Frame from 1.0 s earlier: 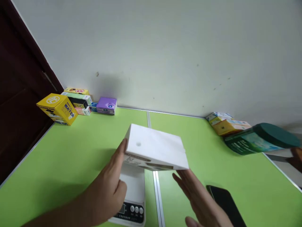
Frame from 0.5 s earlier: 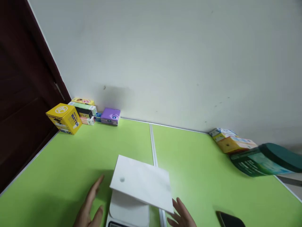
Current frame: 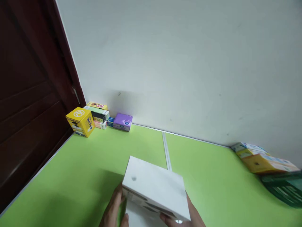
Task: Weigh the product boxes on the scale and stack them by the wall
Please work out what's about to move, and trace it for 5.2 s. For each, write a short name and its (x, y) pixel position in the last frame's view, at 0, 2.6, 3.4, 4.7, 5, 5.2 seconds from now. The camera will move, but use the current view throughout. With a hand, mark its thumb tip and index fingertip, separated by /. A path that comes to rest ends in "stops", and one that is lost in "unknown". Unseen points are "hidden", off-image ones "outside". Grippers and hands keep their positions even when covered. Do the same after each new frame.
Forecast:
white Super Meal box: (156, 190) hidden hidden (63, 138) stops
green round tub with lid: (285, 188) (285, 188) outside (167, 201) (155, 179) (112, 136)
right hand: (162, 205)/(165, 180) outside outside unknown

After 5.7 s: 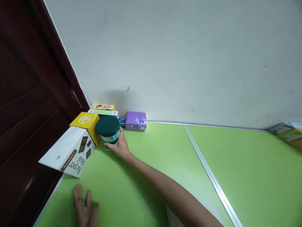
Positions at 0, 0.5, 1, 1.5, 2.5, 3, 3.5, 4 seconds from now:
orange and pink soap pack: (295, 139) (295, 139) (295, 139) (295, 139) outside (293, 199) outside outside
left hand: (93, 192)/(74, 182) (94, 178)/(74, 172) outside outside outside outside/(278, 181) outside/(233, 205) outside/(204, 198)
right hand: (104, 143)/(117, 123) (104, 144)/(118, 125) outside outside outside outside outside/(270, 220) outside/(225, 205)

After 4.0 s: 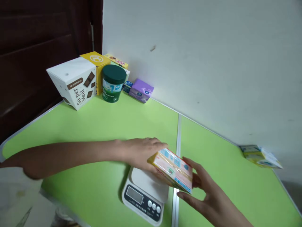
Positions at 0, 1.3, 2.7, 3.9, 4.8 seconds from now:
orange and pink soap pack: (171, 169) (147, 77) stops
yellow and white soap box: (263, 158) (263, 158) (263, 158) (261, 163) (163, 169)
left hand: (158, 174)/(171, 148) (142, 104)/(147, 91) outside unknown
right hand: (178, 185)/(181, 160) (149, 81)/(155, 76) outside (267, 175)/(280, 171) (171, 183)/(169, 171)

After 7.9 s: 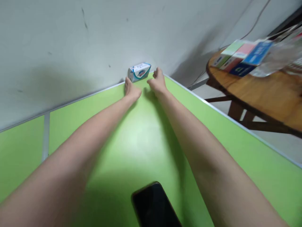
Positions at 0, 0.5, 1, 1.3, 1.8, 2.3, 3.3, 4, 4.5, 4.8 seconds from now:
blue and white soap box: (140, 72) (135, 81) (34, 210) outside outside outside outside outside stops
left hand: (139, 87)/(129, 72) (131, 98)/(123, 81) outside/(8, 209) outside outside outside outside outside outside outside
right hand: (145, 80)/(152, 66) (141, 89)/(140, 80) outside/(47, 186) outside outside outside outside outside outside unknown

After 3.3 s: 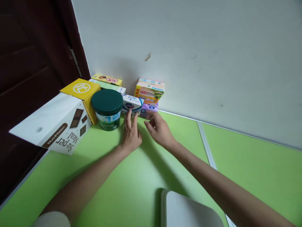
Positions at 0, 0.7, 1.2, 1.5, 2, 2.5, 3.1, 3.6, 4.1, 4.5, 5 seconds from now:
blue and white soap box: (132, 105) (131, 107) (131, 107) (131, 107) (131, 107) (150, 117) outside outside outside outside outside
left hand: (138, 131)/(138, 113) outside/(159, 205) outside/(166, 226) outside/(165, 203) (141, 187)/(152, 180) (137, 182)/(151, 178) outside/(163, 206) outside outside outside outside
right hand: (146, 122)/(143, 113) outside outside unknown

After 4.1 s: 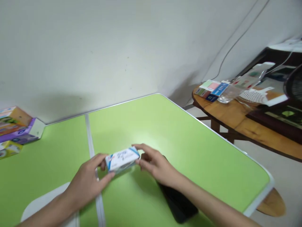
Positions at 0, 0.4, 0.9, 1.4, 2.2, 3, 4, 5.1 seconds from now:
yellow and white soap box: (9, 149) (9, 149) (9, 149) (9, 149) (9, 149) (10, 154) (37, 220) (153, 98)
blue and white soap box: (123, 160) (152, 95) (149, 92) stops
left hand: (111, 171)/(115, 160) (147, 104)/(147, 101) (144, 97)/(143, 96) (146, 102)/(144, 99) (25, 211)/(47, 181) (41, 193)/(44, 195) outside/(38, 202) (149, 104)/(150, 101)
right hand: (137, 159)/(131, 147) (158, 101)/(156, 96) (153, 95)/(151, 91) (154, 99)/(151, 97) unknown

